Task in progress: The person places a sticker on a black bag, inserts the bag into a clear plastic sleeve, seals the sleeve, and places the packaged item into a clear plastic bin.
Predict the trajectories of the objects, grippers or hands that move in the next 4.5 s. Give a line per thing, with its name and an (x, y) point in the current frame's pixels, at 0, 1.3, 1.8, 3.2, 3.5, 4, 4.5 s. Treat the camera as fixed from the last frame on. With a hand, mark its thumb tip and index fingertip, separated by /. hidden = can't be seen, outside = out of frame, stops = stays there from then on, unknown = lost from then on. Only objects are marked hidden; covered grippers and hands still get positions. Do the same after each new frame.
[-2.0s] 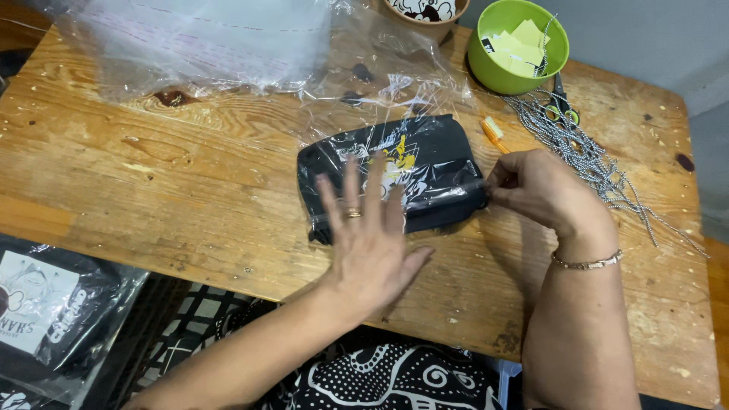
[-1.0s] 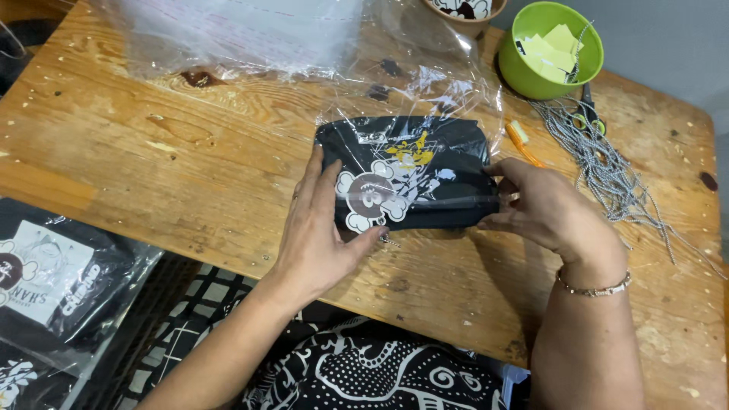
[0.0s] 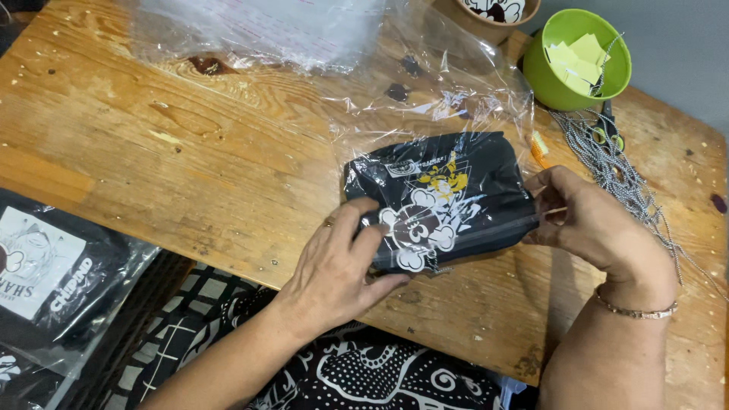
black printed pouch with skull tag: (440, 199) (448, 194) (444, 193) (453, 196) (460, 197) (467, 204) (467, 205)
small white square sticker: (401, 169) hidden (405, 172) (407, 172) (414, 179) (424, 187) (428, 191)
left hand: (406, 283)/(382, 227) (438, 220)/(429, 213) (428, 247)/(432, 236) (398, 219)/(396, 189) (412, 235)/(404, 210) (412, 195)/(396, 189) (407, 184)/(403, 186)
right hand: (538, 237)/(523, 200) (440, 250)/(430, 214) (418, 228)/(420, 179) (456, 231)/(439, 193) (457, 201)/(454, 164) (459, 196)/(462, 158) (461, 195)/(449, 169)

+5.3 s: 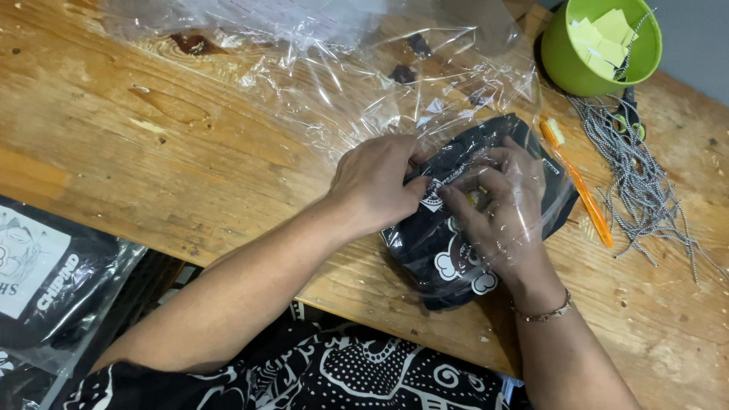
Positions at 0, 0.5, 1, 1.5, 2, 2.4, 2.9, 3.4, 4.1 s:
black printed pouch with skull tag: (478, 208) (469, 211) (473, 210) (473, 211) (473, 209) (475, 210) (480, 209) (456, 190) (443, 186)
clear plastic sleeve: (444, 142) (442, 144) (445, 143) (447, 145) (448, 145) (446, 143) (442, 151) (415, 152) (408, 155)
small white square sticker: (433, 197) (485, 160) (485, 155) (485, 152) (483, 152) (488, 155) (488, 147) (456, 138) (439, 135)
left hand: (425, 183)/(419, 170) (418, 181)/(414, 165) (432, 175)/(429, 154) (443, 189)/(434, 174) (443, 190)/(437, 174) (437, 187)/(429, 174) (523, 262)/(534, 193) (568, 287)/(573, 189) (521, 249)/(513, 195)
right hand: (443, 193)/(457, 191) (507, 160)/(522, 167) (492, 163)/(512, 156) (481, 169)/(510, 155) (482, 172)/(499, 145) (533, 224)/(535, 179) (553, 226)/(562, 212) (563, 192)/(554, 182) (511, 210)/(514, 197)

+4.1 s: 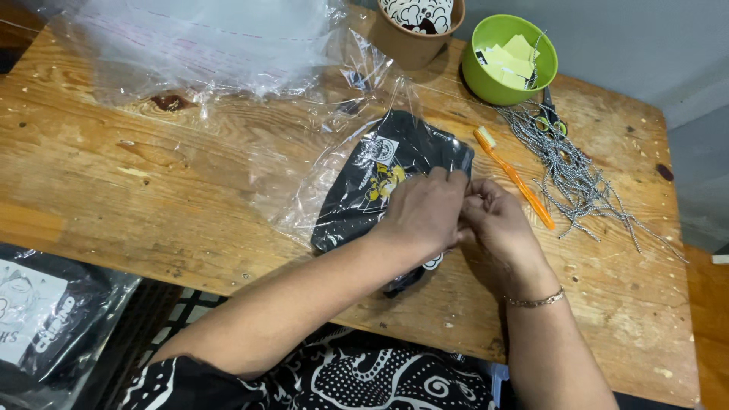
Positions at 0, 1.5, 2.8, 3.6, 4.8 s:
black printed pouch with skull tag: (393, 194) (379, 195) (420, 175) (429, 165) (419, 198)
clear plastic sleeve: (359, 171) (349, 169) (355, 155) (366, 147) (344, 192)
small white square sticker: (382, 150) (376, 152) (401, 134) (422, 120) hidden
left hand: (468, 238)/(454, 192) (497, 143)/(502, 146) (443, 265)/(426, 235) (454, 268)/(460, 262) (447, 106)/(444, 98)
right hand: (452, 204)/(455, 194) (449, 217)/(448, 198) (469, 199)/(478, 176) (471, 196)/(483, 178) (463, 212)/(472, 174)

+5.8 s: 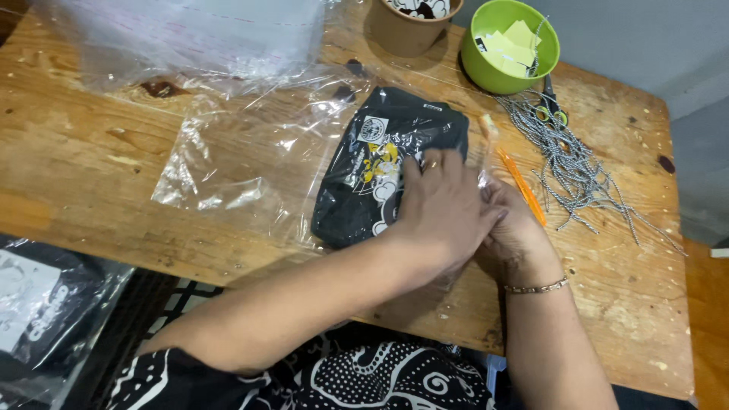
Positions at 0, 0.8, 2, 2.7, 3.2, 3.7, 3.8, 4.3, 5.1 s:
black printed pouch with skull tag: (387, 177) (379, 175) (368, 174) (372, 172) (371, 171) (388, 176) (389, 177) (403, 186) (392, 177)
clear plastic sleeve: (325, 171) (321, 168) (311, 168) (314, 169) (314, 167) (308, 161) (310, 161) (331, 167) (332, 168)
small white square sticker: (372, 130) (367, 125) (357, 123) (362, 124) (360, 123) hidden hidden hidden hidden
left hand: (502, 210)/(465, 171) (484, 241)/(444, 177) (453, 241)/(443, 196) (449, 220)/(434, 174) (452, 216)/(433, 185) (430, 123)/(435, 100) (443, 138)/(434, 116) (503, 159)/(474, 100) (472, 115)/(452, 102)
right hand: (454, 210)/(450, 175) (433, 207)/(426, 189) (431, 252)/(421, 245) (442, 193)/(446, 171) (452, 145)/(474, 119) (454, 139)/(462, 134) (459, 137)/(466, 131) (485, 133)/(495, 125) (457, 162)/(451, 150)

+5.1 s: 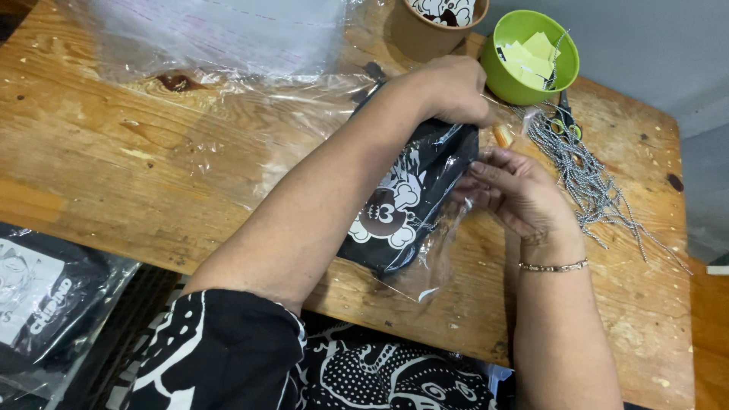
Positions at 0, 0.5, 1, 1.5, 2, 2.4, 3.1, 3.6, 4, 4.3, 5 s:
black printed pouch with skull tag: (408, 182) (399, 187) (368, 169) (364, 161) (365, 165) (365, 163) (380, 176) (395, 178) (400, 173) (398, 168) (399, 161)
clear plastic sleeve: (347, 171) (331, 170) (330, 165) (329, 159) (329, 157) (327, 153) (352, 157) (385, 160) (400, 159) (401, 159) (403, 154)
small white square sticker: hidden (364, 124) (362, 123) (349, 114) (348, 115) (351, 113) (375, 123) (406, 133) (424, 133) (423, 129) (429, 125)
left hand: (493, 125)/(473, 110) (474, 124)/(470, 122) (476, 138)/(477, 131) (486, 163)/(448, 133) (439, 240)/(430, 179) (442, 247)/(433, 207) (436, 251)/(440, 209) (436, 262)/(425, 206) (388, 234)/(324, 158) (361, 232)/(320, 151) (368, 225)/(316, 140)
right hand: (475, 171)/(469, 158) (459, 177)/(455, 166) (441, 198)/(434, 187) (466, 190)/(454, 172) (467, 181)/(463, 179) (449, 157)/(476, 107) (467, 186)/(467, 174) (473, 201)/(483, 151) (475, 216)/(490, 189) (449, 229)/(466, 155) (466, 213)/(481, 166)

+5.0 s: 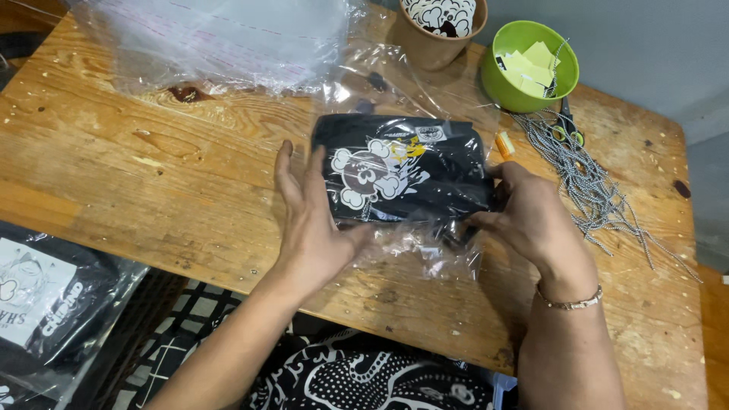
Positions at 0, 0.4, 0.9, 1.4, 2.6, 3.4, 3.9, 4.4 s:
black printed pouch with skull tag: (401, 169) (402, 164) (403, 167) (401, 169) (432, 160) (475, 106) (443, 94) (418, 174)
clear plastic sleeve: (404, 162) (404, 170) (403, 172) (404, 179) (432, 189) (475, 152) (456, 150) (444, 230)
left hand: (370, 231)/(319, 149) (357, 212)/(314, 163) (356, 214)/(330, 153) (361, 219)/(325, 171) (351, 139)/(333, 77) outside/(359, 5) (381, 43)/(374, 21) (391, 276)/(388, 299)
right hand: (467, 219)/(483, 173) (467, 194)/(480, 150) (471, 189)/(487, 144) (452, 225)/(463, 162) (549, 163)/(551, 122) (678, 70)/(657, 47) (570, 94)/(562, 79) (533, 222)/(516, 223)

